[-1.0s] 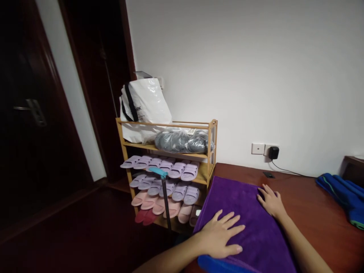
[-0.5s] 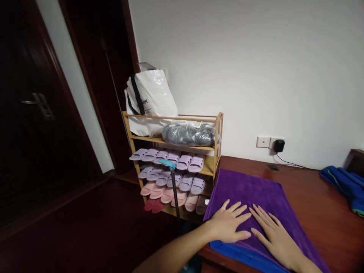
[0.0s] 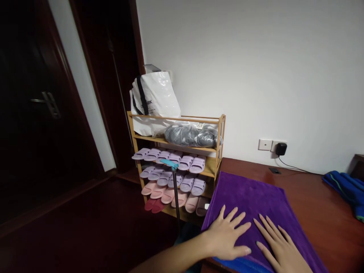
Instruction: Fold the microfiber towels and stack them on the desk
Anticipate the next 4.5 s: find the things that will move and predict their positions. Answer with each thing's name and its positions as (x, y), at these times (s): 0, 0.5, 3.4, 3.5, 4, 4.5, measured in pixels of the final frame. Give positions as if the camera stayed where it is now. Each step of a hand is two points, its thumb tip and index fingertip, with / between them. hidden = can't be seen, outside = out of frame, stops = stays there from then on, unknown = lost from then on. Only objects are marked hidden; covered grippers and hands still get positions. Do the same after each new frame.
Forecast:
purple microfiber towel: (256, 212) (253, 191) (248, 175) stops
folded blue towel: (246, 265) (252, 224) (253, 198) (256, 198) (256, 198) hidden
blue towel with green trim: (348, 190) (348, 190) (311, 194) (294, 209) (277, 214) (281, 189)
left hand: (253, 254)/(253, 224) (250, 216)/(250, 198) (239, 184)/(238, 177) (247, 180)/(249, 174) (271, 180)/(273, 181) (260, 159)/(266, 163)
right hand: (259, 248)/(255, 222) (257, 213)/(253, 198) (346, 168)/(346, 164) (323, 171)/(323, 166) (267, 182)/(268, 175) (314, 160)/(302, 155)

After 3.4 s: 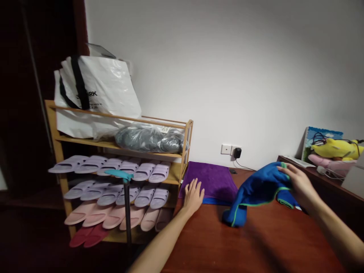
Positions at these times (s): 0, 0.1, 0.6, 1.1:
blue towel with green trim: (256, 190) (245, 205) (234, 213) (237, 190)
left hand: (203, 189)/(203, 183) (211, 185)/(213, 179) (229, 183)/(230, 183) (220, 165)/(226, 168)
right hand: (273, 168)/(274, 165) (262, 171)/(262, 167) (226, 185)/(227, 178) (256, 163)/(250, 159)

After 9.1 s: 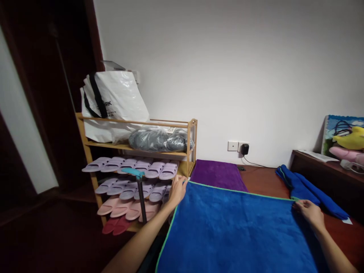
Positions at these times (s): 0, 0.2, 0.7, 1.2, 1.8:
blue towel with green trim: (239, 231) (239, 224) (239, 220) (240, 210) (235, 209)
left hand: (186, 180)/(188, 182) (188, 181)/(190, 183) (191, 183)/(192, 185) (192, 174)/(194, 173) (191, 177)/(194, 173)
right hand: (296, 201)/(297, 205) (292, 201)/(293, 203) (290, 195)/(291, 197) (289, 190)/(291, 194) (284, 189)/(286, 190)

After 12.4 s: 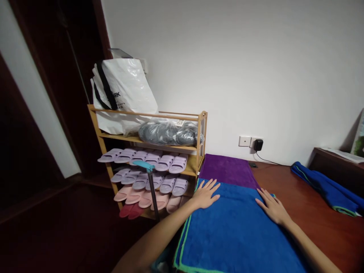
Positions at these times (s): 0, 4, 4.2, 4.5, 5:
blue towel with green trim: (239, 229) (241, 236) (239, 239) (239, 239) (234, 231)
left hand: (219, 196)/(221, 184) (164, 261)/(178, 266) (192, 249)/(193, 251) (217, 196)/(216, 183) (217, 186)/(215, 178)

